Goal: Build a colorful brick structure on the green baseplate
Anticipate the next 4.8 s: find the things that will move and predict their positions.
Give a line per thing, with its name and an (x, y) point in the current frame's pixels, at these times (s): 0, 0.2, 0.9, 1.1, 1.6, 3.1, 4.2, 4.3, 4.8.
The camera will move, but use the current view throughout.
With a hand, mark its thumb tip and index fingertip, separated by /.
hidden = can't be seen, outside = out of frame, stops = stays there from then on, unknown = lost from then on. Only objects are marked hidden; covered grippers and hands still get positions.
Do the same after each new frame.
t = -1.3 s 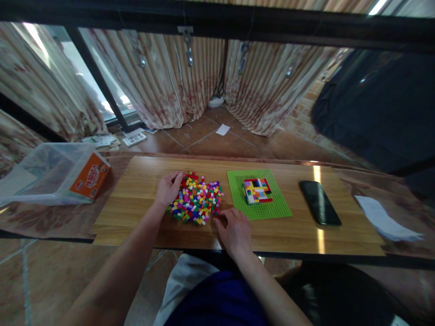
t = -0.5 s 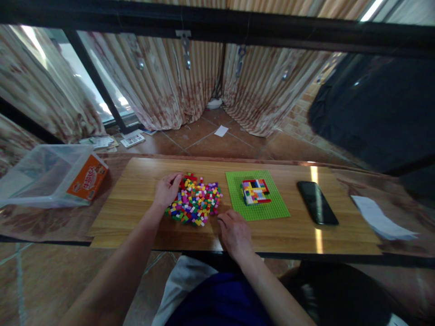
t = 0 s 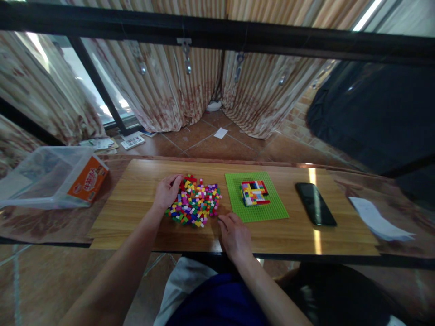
small red brick: hidden hidden (215, 216) (215, 217) (216, 218) (231, 218) (261, 199) (262, 197) (257, 193)
right hand: (222, 221)/(217, 219) (226, 216)/(224, 212) (221, 221)/(215, 218) (220, 223)/(215, 222) (221, 225)/(214, 222) (235, 221)/(231, 217) (265, 201)/(261, 197) (265, 200)/(261, 195) (260, 196)/(256, 193)

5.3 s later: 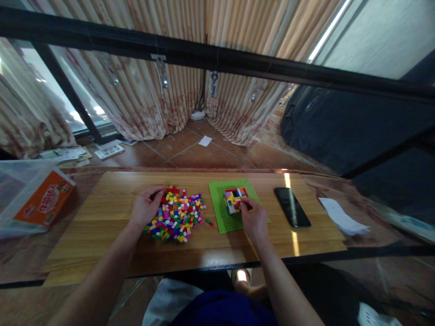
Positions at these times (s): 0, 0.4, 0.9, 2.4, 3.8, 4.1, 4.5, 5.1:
small green brick: (207, 221) (207, 221) (207, 221) (207, 221) (207, 221) (207, 221) (207, 221) (216, 219)
small red brick: (211, 224) (211, 224) (211, 224) (241, 203) (242, 201) (243, 200) hidden hidden
right hand: (242, 203)/(239, 200) (241, 201)/(240, 198) (242, 201)/(241, 198) (245, 204)/(240, 201) (245, 200)/(242, 200) (245, 201)/(242, 200) (219, 221)/(214, 217) (218, 222)/(215, 219)

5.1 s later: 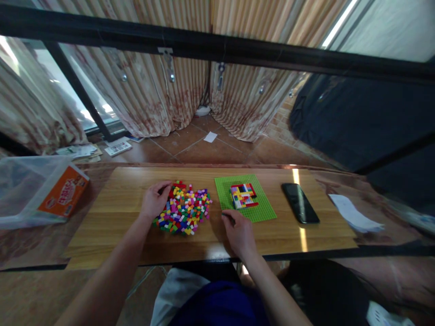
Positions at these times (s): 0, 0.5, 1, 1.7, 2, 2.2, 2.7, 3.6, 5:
small green brick: (222, 214) (253, 201) (250, 198) (251, 197) (251, 197) hidden hidden hidden hidden
small dark brick: hidden hidden hidden hidden hidden hidden hidden (210, 202) (232, 205)
right hand: (225, 216)/(221, 213) (257, 203)/(251, 199) (252, 199)/(248, 197) (253, 197)/(251, 196) (252, 197)/(255, 195) (252, 195)/(257, 194) (251, 196)/(257, 193) (215, 205)/(209, 202) (234, 208)/(229, 206)

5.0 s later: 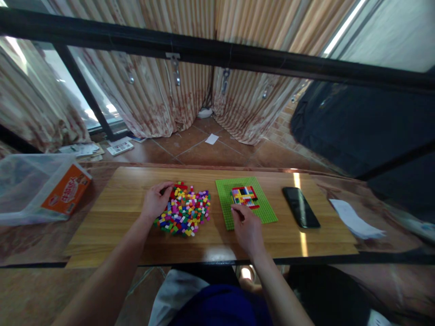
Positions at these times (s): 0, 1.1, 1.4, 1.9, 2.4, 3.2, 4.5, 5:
small dark brick: (232, 207) (253, 199) (252, 199) (253, 198) (253, 197) hidden hidden hidden
right hand: (235, 211)/(230, 208) (254, 200)/(252, 200) (253, 200)/(253, 199) (255, 198)/(255, 196) (253, 196)/(254, 196) (197, 189)/(196, 187) (215, 213)/(212, 214) (211, 214)/(207, 212)

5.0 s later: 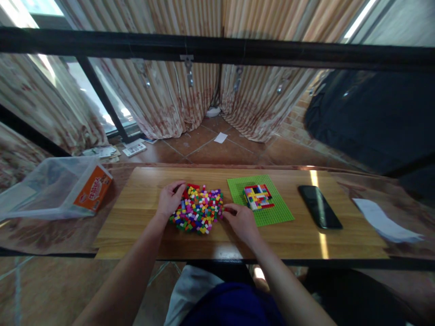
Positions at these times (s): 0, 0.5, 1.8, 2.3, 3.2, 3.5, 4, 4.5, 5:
small purple brick: (223, 209) (228, 212) (254, 200) (253, 200) hidden hidden hidden hidden hidden
right hand: (224, 212)/(220, 210) (230, 214)/(228, 212) (254, 202)/(253, 200) (255, 202)/(253, 197) (227, 214)/(224, 213) (224, 210)/(221, 210) (227, 210)/(222, 214) (227, 207)/(223, 211) (228, 205)/(223, 207)

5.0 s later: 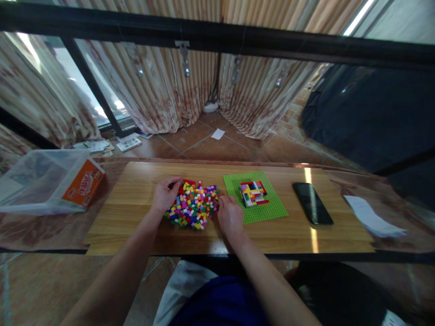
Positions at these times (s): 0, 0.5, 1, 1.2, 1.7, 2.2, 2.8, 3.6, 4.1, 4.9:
small pink brick: (220, 198) (222, 199) (256, 198) (252, 198) (252, 198) (252, 197) hidden hidden hidden hidden
small toy brick: hidden hidden hidden hidden hidden hidden hidden (223, 207) (255, 196) (255, 194)
right hand: (223, 202)/(219, 203) (226, 200)/(221, 200) (257, 198)/(256, 198) (253, 197)/(252, 199) (253, 199)/(251, 199) (253, 198)/(251, 200) (240, 206)/(236, 204) (226, 210)/(222, 209) (257, 200)/(254, 198) (257, 196)/(254, 194)

